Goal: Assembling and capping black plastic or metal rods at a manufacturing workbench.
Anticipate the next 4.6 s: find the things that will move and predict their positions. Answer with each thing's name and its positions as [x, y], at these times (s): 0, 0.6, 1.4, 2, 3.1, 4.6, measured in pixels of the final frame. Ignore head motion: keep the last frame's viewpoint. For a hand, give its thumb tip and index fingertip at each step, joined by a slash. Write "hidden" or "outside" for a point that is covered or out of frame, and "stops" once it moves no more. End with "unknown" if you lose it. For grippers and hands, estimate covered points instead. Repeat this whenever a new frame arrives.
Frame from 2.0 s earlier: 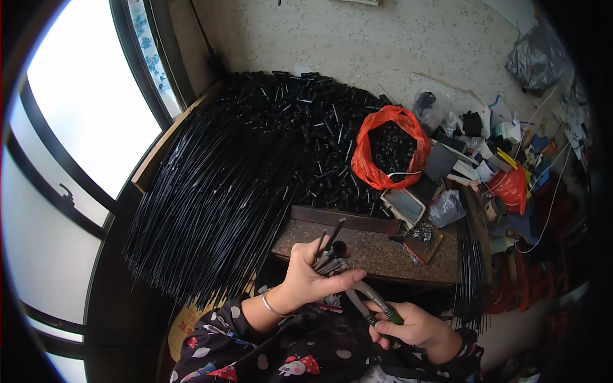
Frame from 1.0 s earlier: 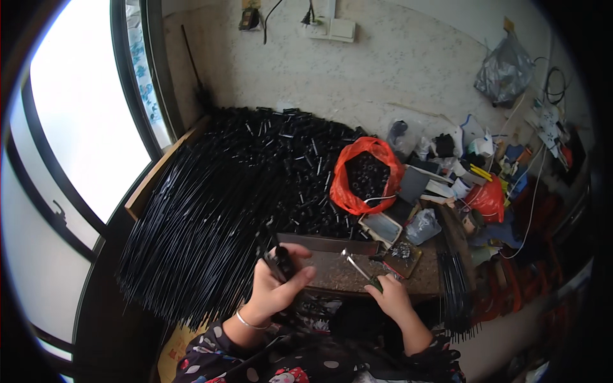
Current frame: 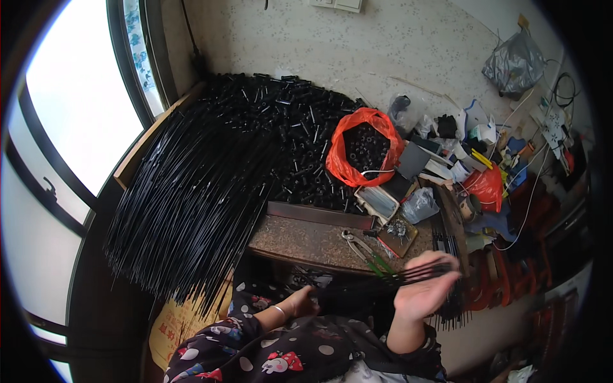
bundle of black umbrella ribs: [374, 282] [369, 259] [384, 249] [327, 279] [352, 266] [291, 265]
black plastic cap: hidden hidden hidden [335, 253] [362, 254] [286, 253]
left hand: [312, 291]/[319, 299] [369, 263]/[358, 256] [364, 161]/[369, 161] [328, 251]/[334, 245] [347, 257]/[348, 249] [307, 261]/[300, 259]
right hand: [459, 274]/[437, 259] [379, 258]/[383, 250] [399, 241]/[393, 237] [343, 265]/[340, 259] [364, 261]/[365, 247] [371, 278]/[380, 259]

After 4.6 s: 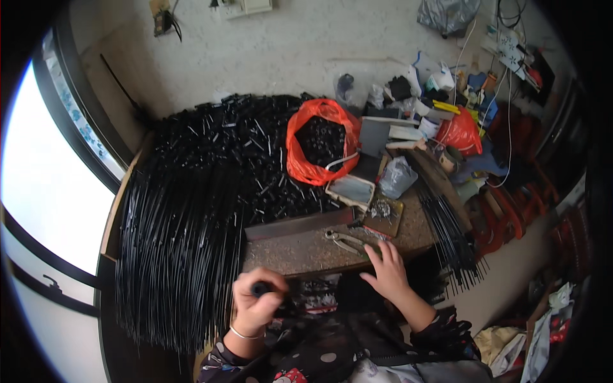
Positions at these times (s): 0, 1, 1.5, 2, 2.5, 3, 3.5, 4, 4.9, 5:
green-handled pincers: [354, 245] [314, 308] [327, 302] [324, 308] [322, 300] [329, 296] [364, 211] [384, 187] [377, 245] [379, 246]
bundle of black umbrella ribs: [268, 299] [264, 298] [277, 285] [271, 288] [279, 283] [294, 276] [295, 266] [301, 278] [316, 287] [317, 287]
black plastic cap: [260, 288] [269, 279] [274, 273] [267, 278] [275, 274] [290, 268] [291, 260] [298, 271] [316, 279] [316, 278]
left hand: [280, 292]/[278, 287] [247, 272]/[292, 260] [300, 271]/[298, 249] [312, 314]/[291, 256] [322, 289]/[302, 261] [319, 265]/[309, 258] [323, 256]/[312, 243] [329, 268]/[322, 258] [353, 287]/[322, 243] [352, 285]/[320, 242]
right hand: [369, 270]/[370, 249] [364, 313]/[348, 323] [356, 334]/[354, 330] [346, 327]/[342, 319] [343, 323]/[331, 314] [333, 322]/[334, 322] [382, 220]/[381, 214] [387, 209]/[393, 203] [333, 278]/[343, 267] [332, 278]/[343, 267]

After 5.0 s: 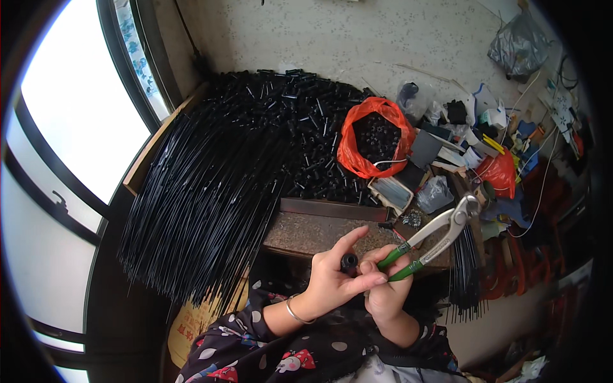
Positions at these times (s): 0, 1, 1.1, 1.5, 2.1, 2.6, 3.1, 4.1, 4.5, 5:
green-handled pincers: [431, 239] [358, 286] [361, 285] [364, 281] [370, 247] [365, 238] [374, 246] stops
bundle of black umbrella ribs: [348, 269] [320, 253] [323, 254] [323, 252] [316, 247] [289, 239] [466, 200] hidden hidden hidden
black plastic cap: [350, 260] [319, 245] [322, 246] [322, 243] [315, 239] [284, 230] hidden hidden hidden hidden
left hand: [382, 276]/[363, 227] [356, 262]/[347, 239] [356, 260]/[347, 242] [355, 252]/[343, 237] [342, 239]/[339, 216] [302, 238]/[310, 203] [281, 186]/[286, 154] [205, 203]/[199, 191] [192, 208]/[183, 188] [192, 207]/[182, 188]
right hand: [364, 265]/[377, 257] [369, 310]/[349, 290] [374, 310]/[353, 296] [369, 301]/[366, 283] [372, 272]/[374, 250] [371, 257]/[384, 242] [465, 234]/[477, 221] [408, 228]/[414, 212] [406, 228]/[411, 214] [407, 233]/[408, 218]

